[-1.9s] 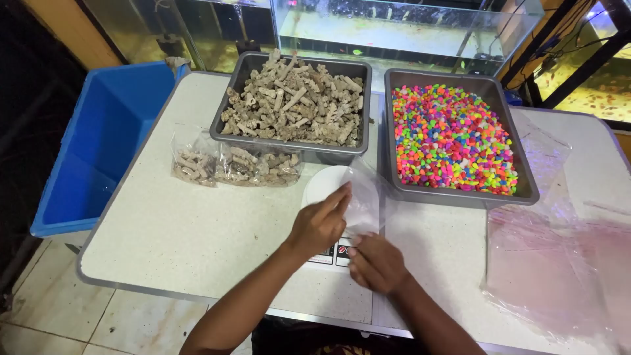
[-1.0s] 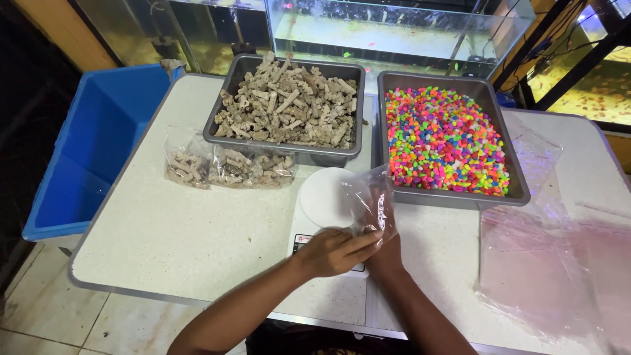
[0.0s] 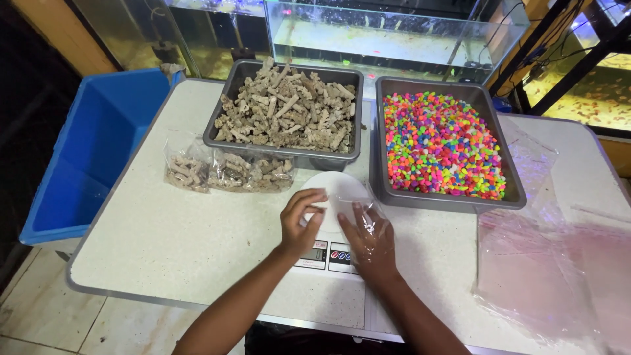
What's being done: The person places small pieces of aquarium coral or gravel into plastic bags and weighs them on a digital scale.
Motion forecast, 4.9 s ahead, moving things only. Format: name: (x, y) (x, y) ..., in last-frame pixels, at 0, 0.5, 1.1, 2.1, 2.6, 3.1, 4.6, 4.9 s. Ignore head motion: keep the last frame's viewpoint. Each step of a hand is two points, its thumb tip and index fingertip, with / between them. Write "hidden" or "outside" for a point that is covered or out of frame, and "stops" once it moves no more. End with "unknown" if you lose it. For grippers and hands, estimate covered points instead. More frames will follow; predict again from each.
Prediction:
clear plastic bag: (363, 223) (360, 220) (354, 219) (333, 231) (326, 211) (337, 205) (331, 211) (329, 210)
left hand: (323, 212)/(325, 196) (323, 205)/(327, 204) (316, 195)/(319, 190) (312, 203)/(320, 204) (306, 188)/(306, 190) (305, 186)/(306, 187) (308, 188)/(324, 186) (306, 183)/(321, 189)
right hand: (356, 233)/(340, 216) (358, 227)/(333, 205) (354, 238)/(337, 216) (344, 250)/(322, 243) (344, 249)/(345, 247) (351, 230)/(359, 217) (346, 244)/(342, 250) (351, 242)/(344, 245)

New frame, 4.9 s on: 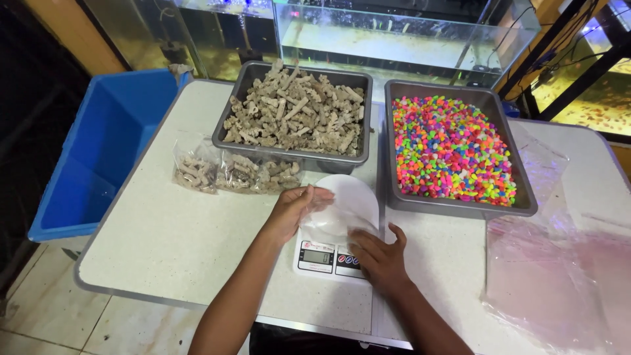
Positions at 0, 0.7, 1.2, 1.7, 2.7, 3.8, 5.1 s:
clear plastic bag: (337, 215) (340, 216) (339, 212) (341, 208) (344, 231) (344, 222) (348, 237)
left hand: (315, 187)/(330, 193) (316, 201)/(325, 191) (301, 182)/(308, 183) (321, 210)/(314, 176) (324, 225)/(333, 213) (312, 197)/(316, 194) (342, 241)/(344, 237)
right hand: (359, 247)/(352, 251) (369, 242)/(363, 245) (366, 238)/(358, 240) (365, 238)/(365, 230) (378, 232)/(375, 215) (376, 232)/(373, 221) (358, 236)/(354, 244)

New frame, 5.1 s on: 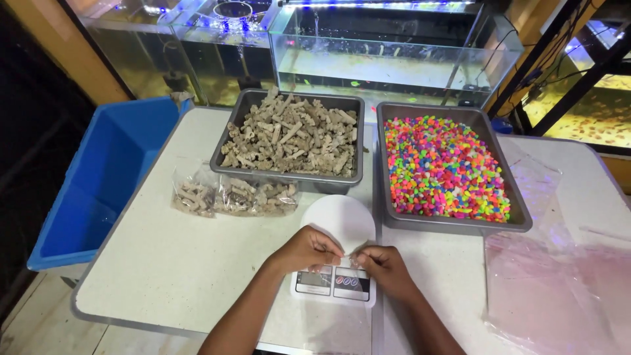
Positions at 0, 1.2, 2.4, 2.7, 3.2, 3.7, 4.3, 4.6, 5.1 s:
clear plastic bag: (347, 256) (341, 245) (338, 232) (343, 232) (342, 232) (342, 234) (342, 228) stops
knobby beige coral piece: hidden hidden hidden hidden (338, 152) (381, 241) (378, 243) (373, 246) (371, 246)
left hand: (341, 260)/(343, 257) (325, 236)/(329, 220) (315, 217)/(313, 205) (338, 238)/(338, 225) (337, 237)/(336, 224) (359, 272)/(346, 237) (344, 256)/(347, 240) (345, 254)/(347, 240) (339, 261)/(332, 238)
right hand: (357, 255)/(353, 264) (369, 242)/(364, 250) (337, 176)/(333, 173) (335, 165)/(330, 168) (341, 164)/(338, 162) (386, 254)/(386, 248) (380, 256)/(386, 253) (374, 257)/(382, 258) (371, 257)/(379, 259)

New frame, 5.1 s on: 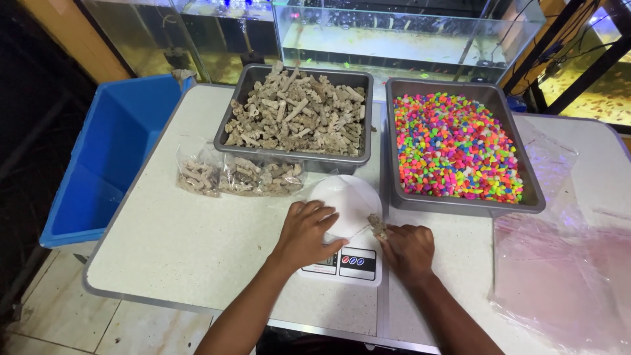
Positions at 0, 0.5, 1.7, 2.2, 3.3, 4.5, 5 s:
knobby beige coral piece: (378, 226) (375, 226) (353, 209) (347, 205) (342, 211) (348, 204) (339, 209)
left hand: (345, 240)/(338, 217) (336, 233)/(336, 230) (347, 219)/(348, 219) (341, 217)/(343, 214) (335, 206)/(338, 207) (338, 208)/(330, 203) (342, 237)/(333, 202)
right hand: (377, 237)/(386, 239) (375, 239)/(386, 240) (354, 219)/(353, 216) (348, 229)/(345, 217) (358, 228)/(360, 207) (382, 210)/(382, 198) (380, 221)/(382, 201)

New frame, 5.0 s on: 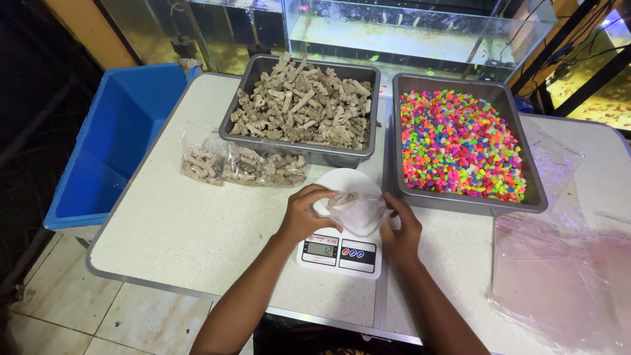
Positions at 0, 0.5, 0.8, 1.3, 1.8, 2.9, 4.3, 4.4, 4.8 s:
small beige coral piece: hidden hidden hidden hidden hidden (358, 116) (344, 199) stops
left hand: (345, 228)/(338, 194) (321, 211)/(325, 189) (314, 209)/(326, 188) (313, 212)/(326, 190) (313, 212)/(326, 191) (329, 224)/(333, 197) (347, 227)/(336, 197) (346, 227)/(336, 197) (326, 234)/(331, 193)
right hand: (383, 214)/(386, 194) (398, 212)/(395, 199) (399, 211)/(395, 200) (401, 212)/(399, 203) (401, 213)/(400, 207) (353, 121)/(356, 109) (358, 195)/(347, 191) (361, 188)/(354, 186) (404, 197)/(399, 198)

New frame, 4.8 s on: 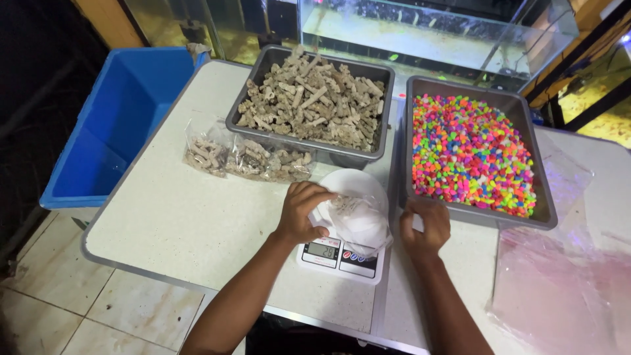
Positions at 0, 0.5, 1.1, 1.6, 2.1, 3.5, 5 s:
thin coral stick: hidden hidden hidden hidden hidden (384, 211) (355, 210)
left hand: (329, 238)/(336, 196) (337, 252)/(338, 196) (315, 219)/(333, 192) (325, 195)/(328, 189) stops
right hand: (412, 206)/(407, 206) (395, 208)/(391, 205) (406, 204)/(402, 203) (406, 204)/(404, 203) (393, 176)/(395, 174) (399, 216)/(405, 209) (431, 194)/(424, 194)

